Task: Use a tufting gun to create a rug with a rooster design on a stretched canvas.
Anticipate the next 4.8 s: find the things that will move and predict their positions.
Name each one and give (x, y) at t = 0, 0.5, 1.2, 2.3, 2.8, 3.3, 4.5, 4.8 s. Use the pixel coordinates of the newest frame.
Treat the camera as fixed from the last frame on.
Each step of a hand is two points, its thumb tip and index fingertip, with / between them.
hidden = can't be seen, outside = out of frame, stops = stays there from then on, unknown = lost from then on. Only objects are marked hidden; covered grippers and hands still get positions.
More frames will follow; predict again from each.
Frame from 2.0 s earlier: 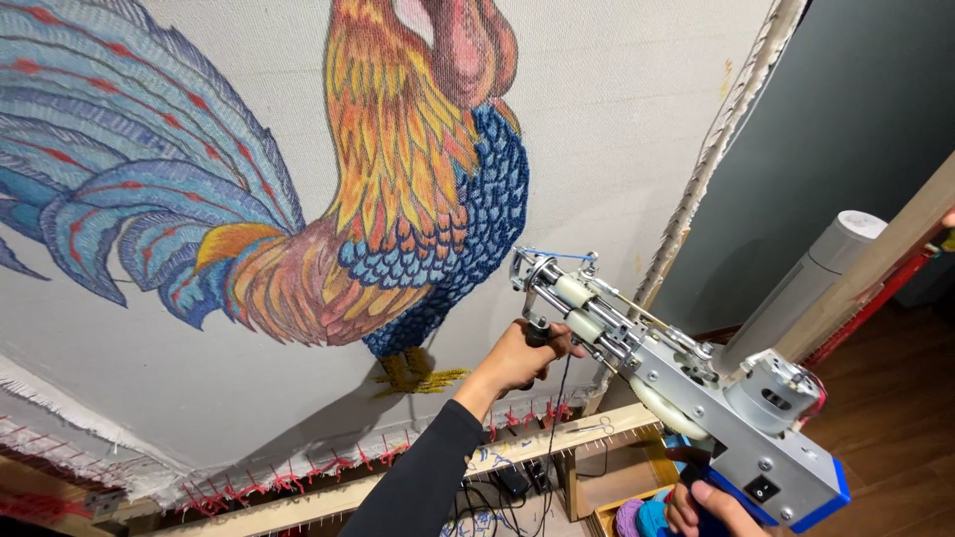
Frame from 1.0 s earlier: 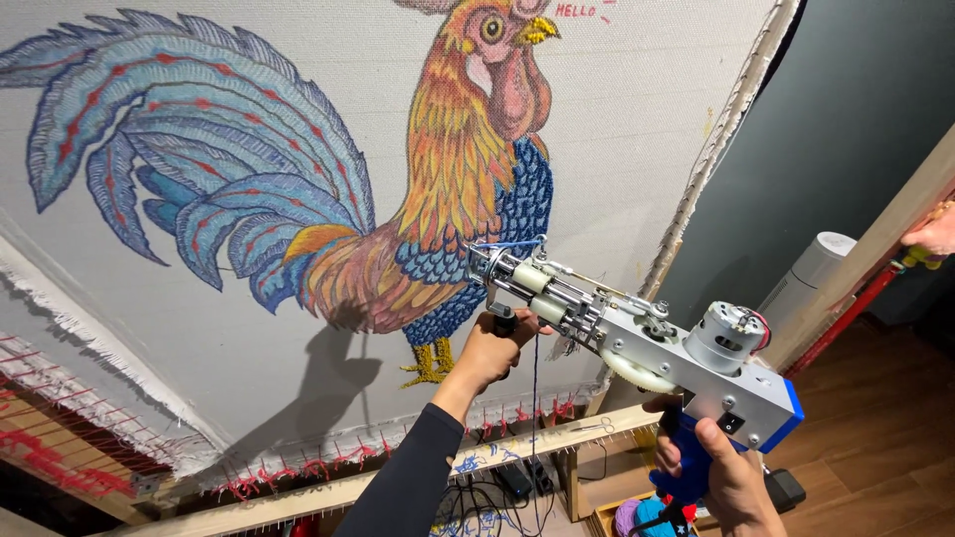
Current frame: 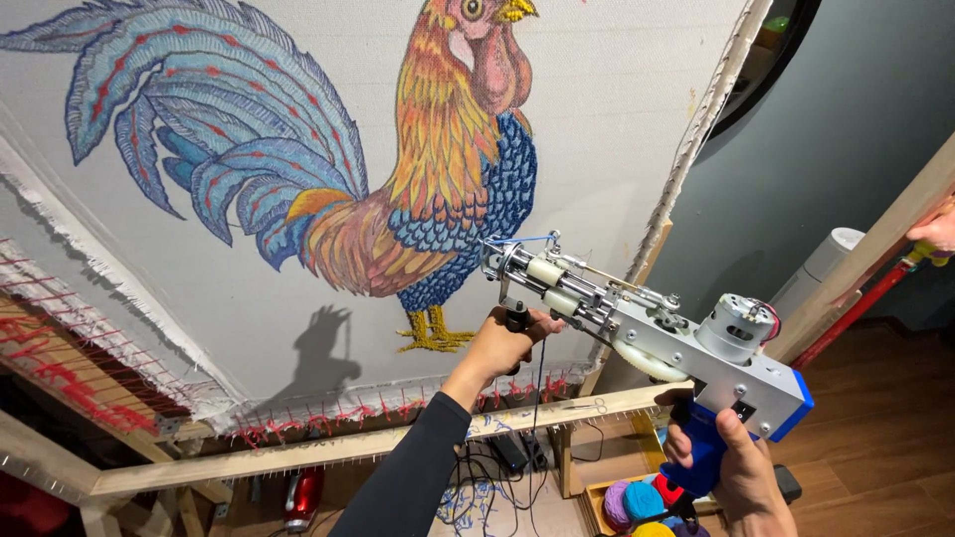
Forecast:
silver and blue tufting gun: (660, 343) (690, 385) (641, 388) (590, 367) stops
left hand: (553, 319)/(551, 326) (587, 358)/(592, 362) (547, 346)/(554, 347) (510, 337)/(506, 342) (508, 336)/(505, 343) (503, 336)/(498, 344) stops
right hand: (724, 414)/(670, 400) (752, 453)/(710, 424) (671, 457)/(653, 424) (615, 419)/(582, 416) (619, 427)/(581, 424) stops

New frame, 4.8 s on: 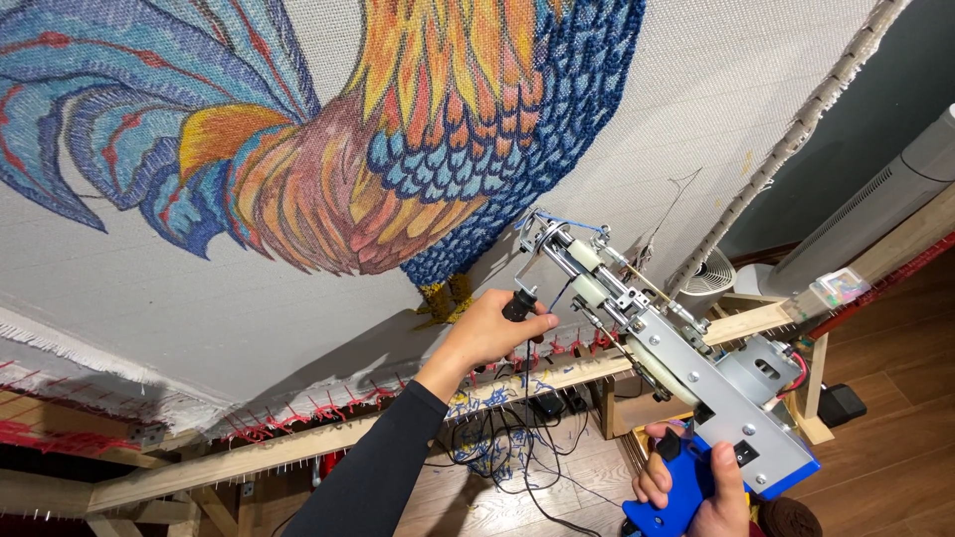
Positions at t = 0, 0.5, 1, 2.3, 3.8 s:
silver and blue tufting gun: (679, 359) (679, 357) (665, 349) (651, 334) (695, 354)
left hand: (555, 322)/(540, 323) (556, 321)/(542, 325) (545, 308)/(532, 312) (534, 278)/(505, 293) (580, 294)/(566, 253)
right hand: (731, 445)/(656, 430) (733, 444)/(657, 430) (697, 429)/(634, 421) (666, 406)/(619, 415) (726, 450)/(682, 423)

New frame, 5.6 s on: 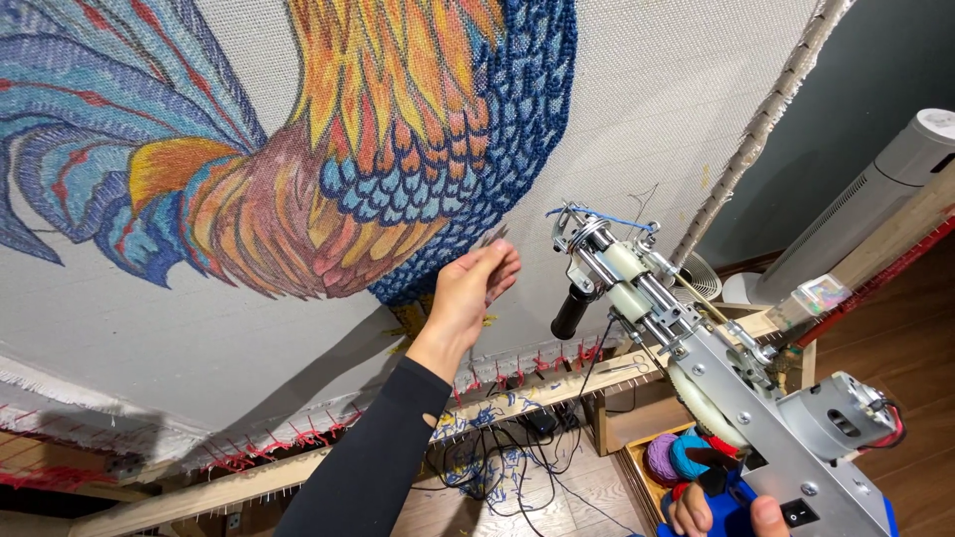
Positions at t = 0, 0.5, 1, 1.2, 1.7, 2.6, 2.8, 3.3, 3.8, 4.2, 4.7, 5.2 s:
silver and blue tufting gun: hidden hidden (675, 400) (666, 395) (655, 391) (652, 387) (650, 385) (611, 368) (594, 358) (599, 357) (617, 352) (650, 367)
left hand: (496, 246)/(507, 249) (542, 356)/(528, 305) (544, 351)/(554, 345) (538, 352)/(550, 350) (533, 358)/(525, 360) (531, 360)/(529, 362) (531, 360)/(529, 361) (513, 330)/(510, 331) (495, 310)/(490, 319) (501, 308)/(487, 319) (513, 300)/(508, 308) (542, 320)/(537, 298)

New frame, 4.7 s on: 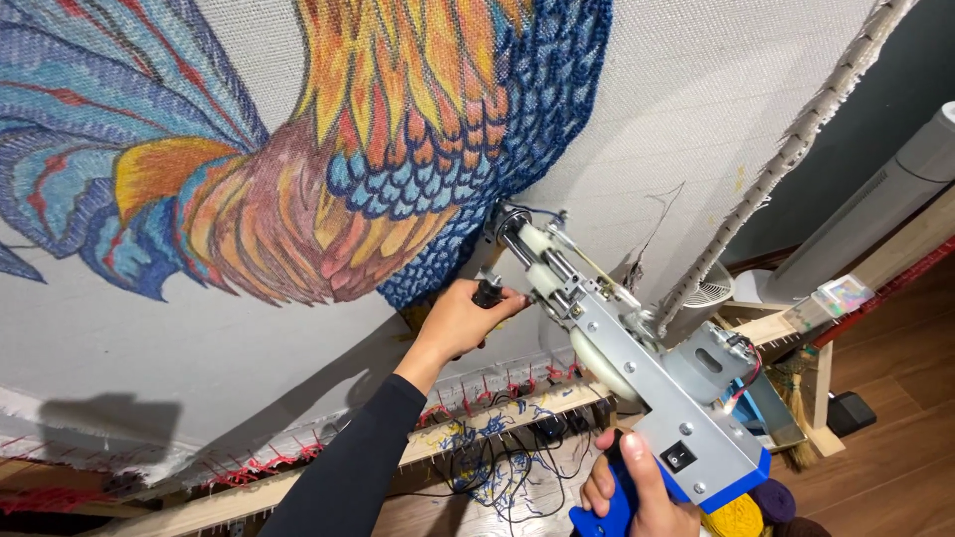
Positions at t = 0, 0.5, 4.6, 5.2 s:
silver and blue tufting gun: (630, 355) (663, 370) (655, 404) (657, 402)
left hand: (522, 300)/(517, 308) (551, 320)/(546, 297) (539, 361)/(538, 366) (528, 372)/(523, 378)
right hand: (628, 441)/(606, 443) (687, 470)/(645, 467) unknown

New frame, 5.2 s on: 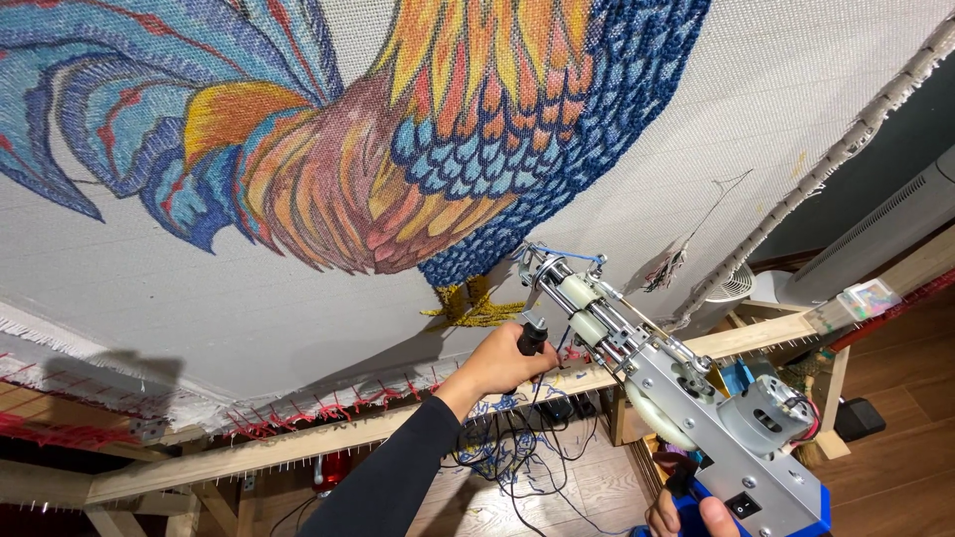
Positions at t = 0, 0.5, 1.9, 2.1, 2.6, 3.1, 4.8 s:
silver and blue tufting gun: (683, 403) (680, 396) (638, 369) (645, 368) (634, 366) (643, 356) hidden
left hand: (555, 361)/(548, 366) (560, 360)/(549, 356) (535, 306)/(521, 312) (538, 304)/(526, 308) (536, 302)/(516, 310) (544, 290)/(523, 303) (520, 243)/(535, 243)
right hand: (712, 498)/(666, 451) (706, 493)/(662, 447) (630, 451)/(607, 448) (641, 452)/(607, 440) (631, 450)/(590, 437) (646, 440)/(609, 441) unknown

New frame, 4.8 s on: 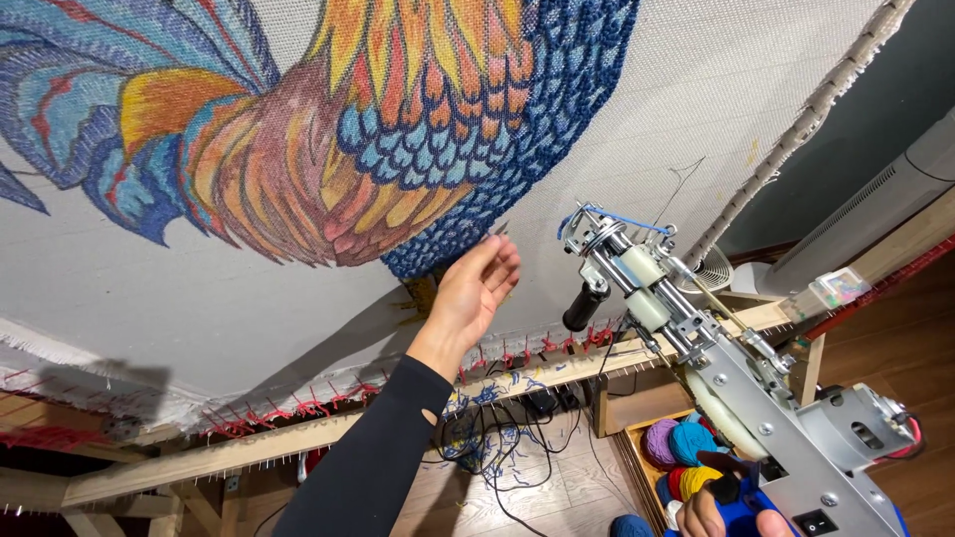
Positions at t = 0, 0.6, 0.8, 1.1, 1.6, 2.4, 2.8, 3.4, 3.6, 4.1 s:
silver and blue tufting gun: hidden (695, 396) (683, 392) (668, 390) (646, 388) (625, 382) (598, 384) (587, 381) (581, 381) (587, 368)
left hand: (486, 243)/(502, 242) (569, 364)/(559, 325) (557, 348)/(561, 342) (548, 351)/(553, 355) (526, 364)/(527, 367) (531, 354)/(534, 346) (512, 331)/(521, 323) (502, 325)/(496, 318) (489, 325)/(485, 324) (495, 322)/(495, 315)

